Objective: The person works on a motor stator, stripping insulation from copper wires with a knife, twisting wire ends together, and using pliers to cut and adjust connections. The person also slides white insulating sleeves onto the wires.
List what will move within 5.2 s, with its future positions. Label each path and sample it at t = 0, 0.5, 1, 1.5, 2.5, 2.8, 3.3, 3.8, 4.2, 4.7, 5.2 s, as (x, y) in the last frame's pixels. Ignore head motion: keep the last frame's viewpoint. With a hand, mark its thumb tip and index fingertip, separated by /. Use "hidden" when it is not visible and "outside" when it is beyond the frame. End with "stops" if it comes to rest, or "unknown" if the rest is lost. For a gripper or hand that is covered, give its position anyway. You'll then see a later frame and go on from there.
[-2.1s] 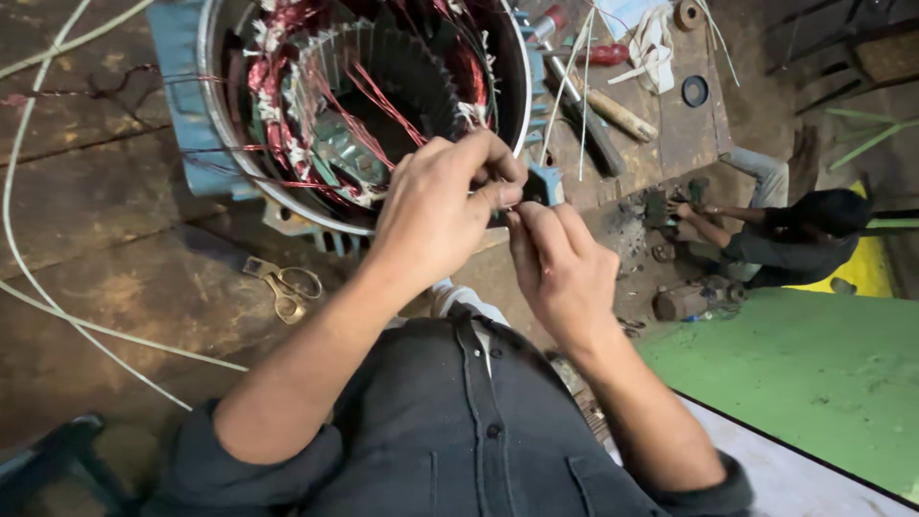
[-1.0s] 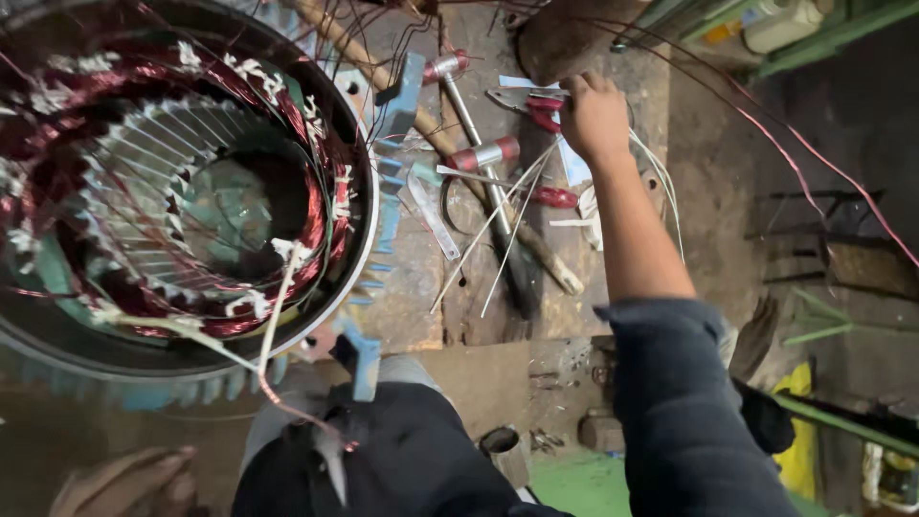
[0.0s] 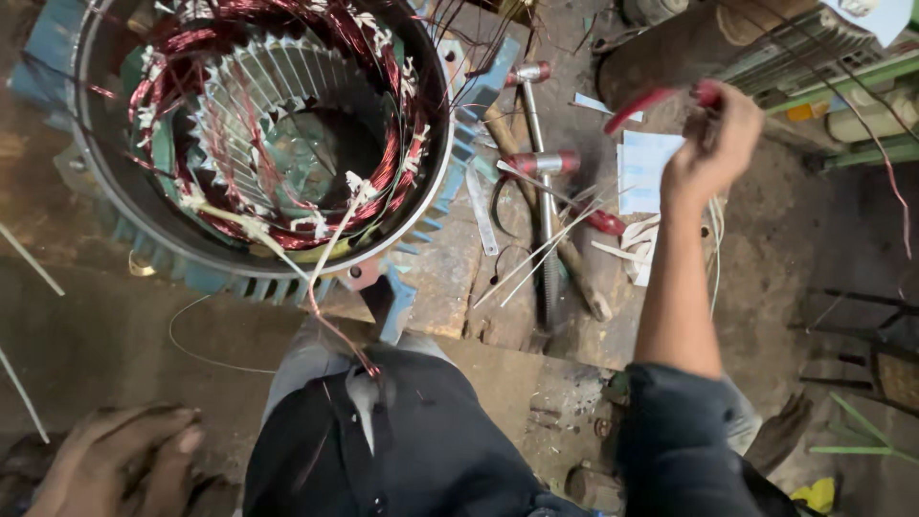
red-handled pliers: (675, 96) (853, 498) outside outside (296, 445) (297, 432) (309, 414) (284, 419) (291, 425) (295, 419) (307, 418)
long-nose pliers with black and teal handles: (583, 318) (555, 485) outside (79, 381) (60, 319) (55, 320) (101, 321) (99, 321) (97, 321) (115, 321) (105, 321)
twisted copper wire end: (349, 345) (349, 345) (349, 345) (349, 345) (349, 345) (349, 345) (349, 345) (315, 378) (290, 403) (293, 400) (345, 376)
left hand: (196, 427)/(176, 417) outside outside (5, 442)/(33, 387) (1, 351)/outside (14, 354)/outside (55, 345)/(25, 304) (53, 347)/(11, 310) (49, 341)/(20, 302) (63, 348)/(21, 312) (58, 346)/(15, 310)
right hand: (698, 103)/(715, 78) (720, 486)/(778, 472) outside/(719, 488) outside (235, 487)/(290, 460) (233, 473)/(285, 454) (253, 451)/(290, 447) (236, 477)/(272, 430) (207, 501)/(268, 445) (253, 452)/(303, 408) (236, 479)/(271, 446)

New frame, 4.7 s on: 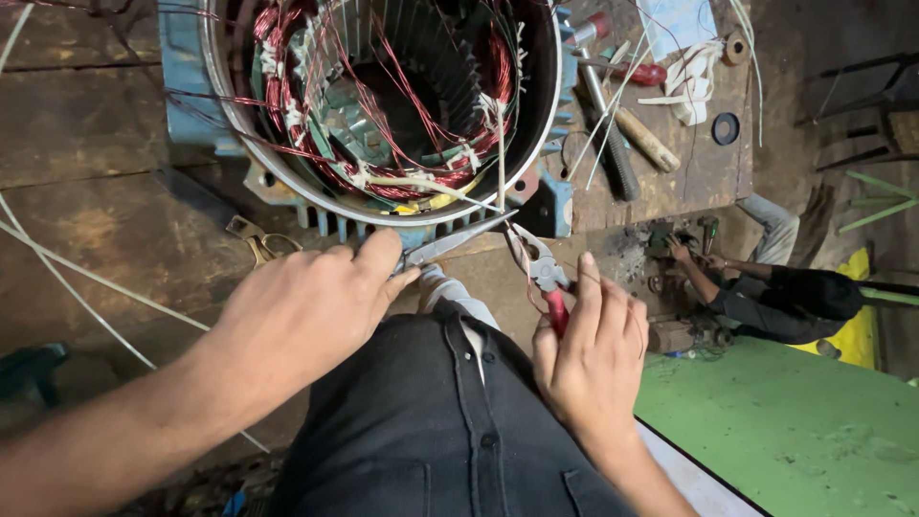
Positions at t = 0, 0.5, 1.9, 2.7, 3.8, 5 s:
red-handled pliers: (551, 292) (542, 297) (579, 211) (589, 145) stops
long-nose pliers with black and teal handles: (419, 254) (416, 255) (342, 260) (702, 192) (583, 225) (572, 204)
twisted copper wire end: (531, 284) (549, 258) (495, 263) (555, 237) (503, 243) (490, 240)
left hand: (405, 283)/(364, 268) (406, 280)/(364, 265) (391, 323)/(373, 285) (608, 224)/(572, 236) (606, 230)/(575, 222) (556, 248)/(542, 226)
right hand: (547, 318)/(584, 265) (538, 344)/(531, 324) (591, 226)/(612, 202) (702, 242)/(672, 198) (641, 236)/(629, 207) (591, 224)/(593, 185)

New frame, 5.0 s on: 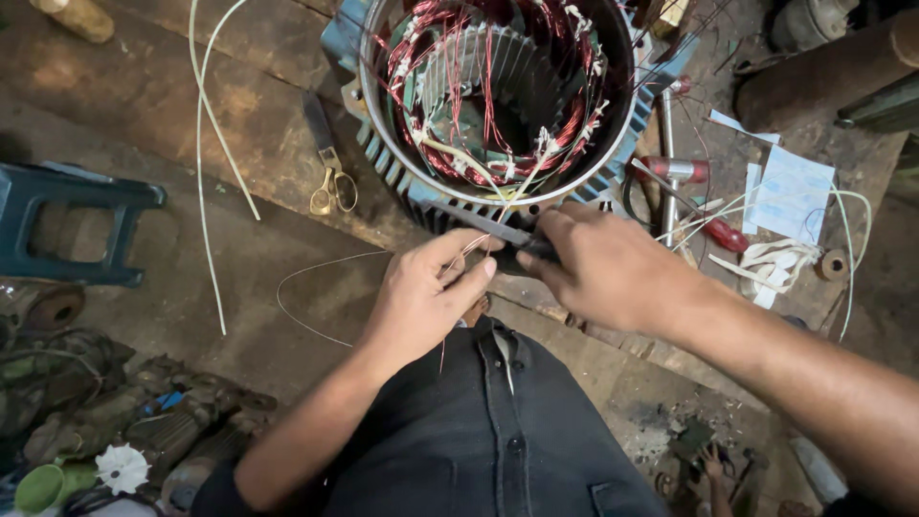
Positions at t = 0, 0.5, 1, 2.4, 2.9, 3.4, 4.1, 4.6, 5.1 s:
long-nose pliers with black and teal handles: (521, 240) (523, 246) (515, 231) (624, 349) (562, 322) (565, 322) hidden hidden hidden
twisted copper wire end: (462, 258) (488, 246) hidden (288, 159) (134, 16) hidden hidden hidden hidden
left hand: (488, 269)/(491, 248) (492, 266)/(482, 261) (469, 228)/(471, 218) (253, 154)/(253, 150) outside outside (482, 214)/(496, 147) (532, 202)/(523, 165) (546, 150)/(537, 132)
right hand: (525, 262)/(551, 238) (531, 270)/(556, 214) (527, 259)/(549, 223) (605, 367)/(608, 358) (540, 311)/(550, 311) (547, 314)/(572, 301) (572, 239)/(581, 214) (560, 195)/(543, 151) (560, 160)/(545, 132)

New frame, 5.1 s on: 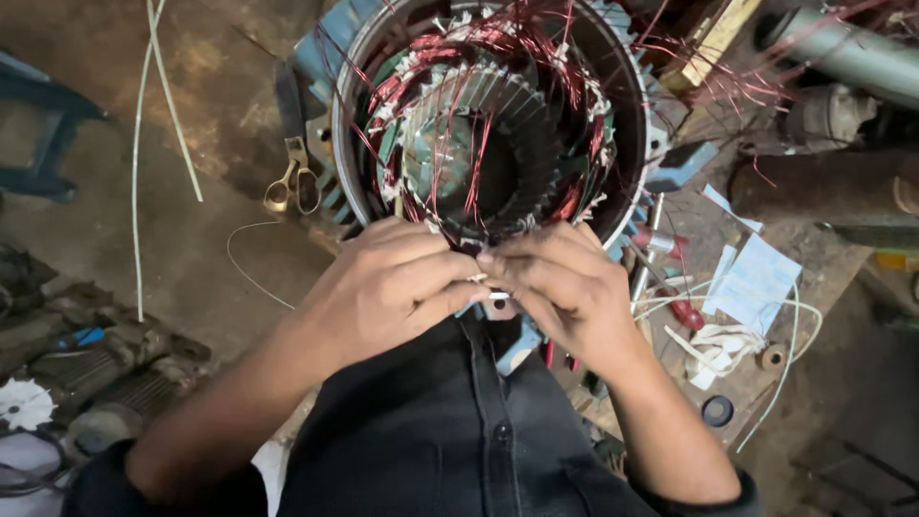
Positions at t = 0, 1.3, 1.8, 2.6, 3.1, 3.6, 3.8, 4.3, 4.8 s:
left hand: (484, 298)/(479, 274) (476, 280)/(457, 279) (468, 287)/(460, 274) (472, 286)/(461, 276) (471, 286)/(461, 277) (454, 302)/(458, 285) (452, 304)/(468, 281) (457, 300)/(459, 283) (459, 286)/(455, 274)
right hand: (504, 292)/(492, 264) (508, 280)/(510, 272) (497, 287)/(510, 273) (491, 289)/(500, 276) (477, 288)/(492, 274) (480, 294)/(488, 277) (482, 296)/(490, 281) (473, 296)/(486, 280) (481, 284)/(487, 266)

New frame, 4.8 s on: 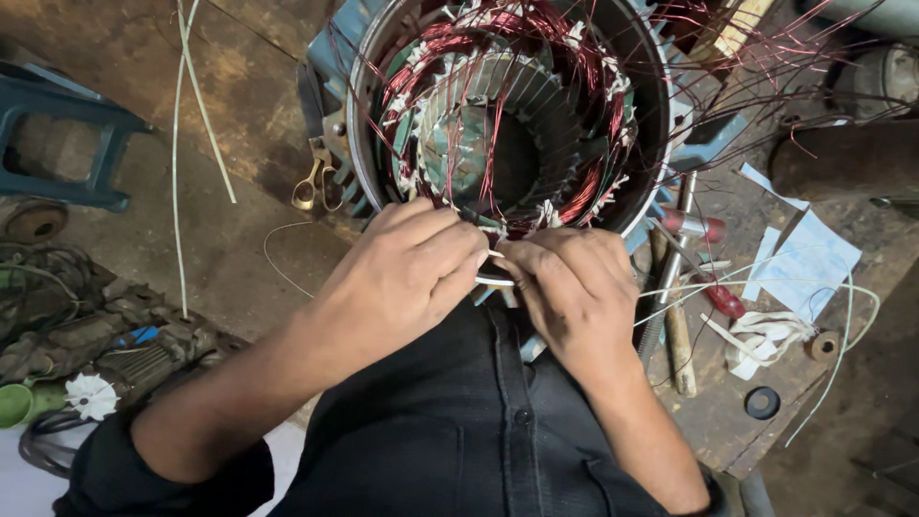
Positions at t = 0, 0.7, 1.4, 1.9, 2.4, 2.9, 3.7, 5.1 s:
white insulating sleeve: hidden hidden (473, 261) (541, 279) (548, 272) (500, 261) (530, 234) (545, 227)
left hand: (482, 265)/(477, 253) (458, 286)/(466, 258) (442, 264)/(452, 239) (521, 277)/(528, 262) (523, 285)/(519, 270) (406, 258)/(442, 228) (450, 250)/(498, 221) (504, 252)/(516, 238)
right hand: (505, 264)/(511, 245) (496, 273)/(501, 254) (542, 271)/(541, 256) (554, 278)/(568, 264) (576, 271)/(580, 263) (582, 281)/(582, 252) (585, 244)/(571, 198) (603, 217)/(567, 200)

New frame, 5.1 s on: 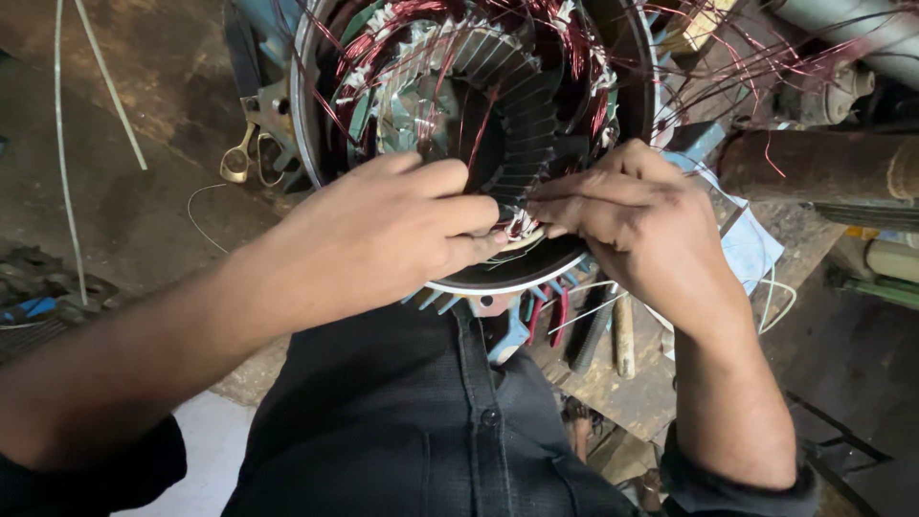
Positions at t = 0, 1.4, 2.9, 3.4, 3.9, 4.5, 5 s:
blue motor stator with copper windings: (474, 118) (456, 124) (472, 116) stops
white insulating sleeve: (517, 243) (487, 263) hidden hidden hidden hidden hidden
left hand: (470, 267)/(483, 250) (301, 231)/(238, 139) (285, 224)/(318, 103) unknown
right hand: (574, 229)/(539, 210) (651, 206)/(633, 196) (391, 380)/(407, 355) (421, 433)/(449, 412) (463, 368)/(540, 328) (513, 335)/(547, 294) (564, 378)/(575, 351)

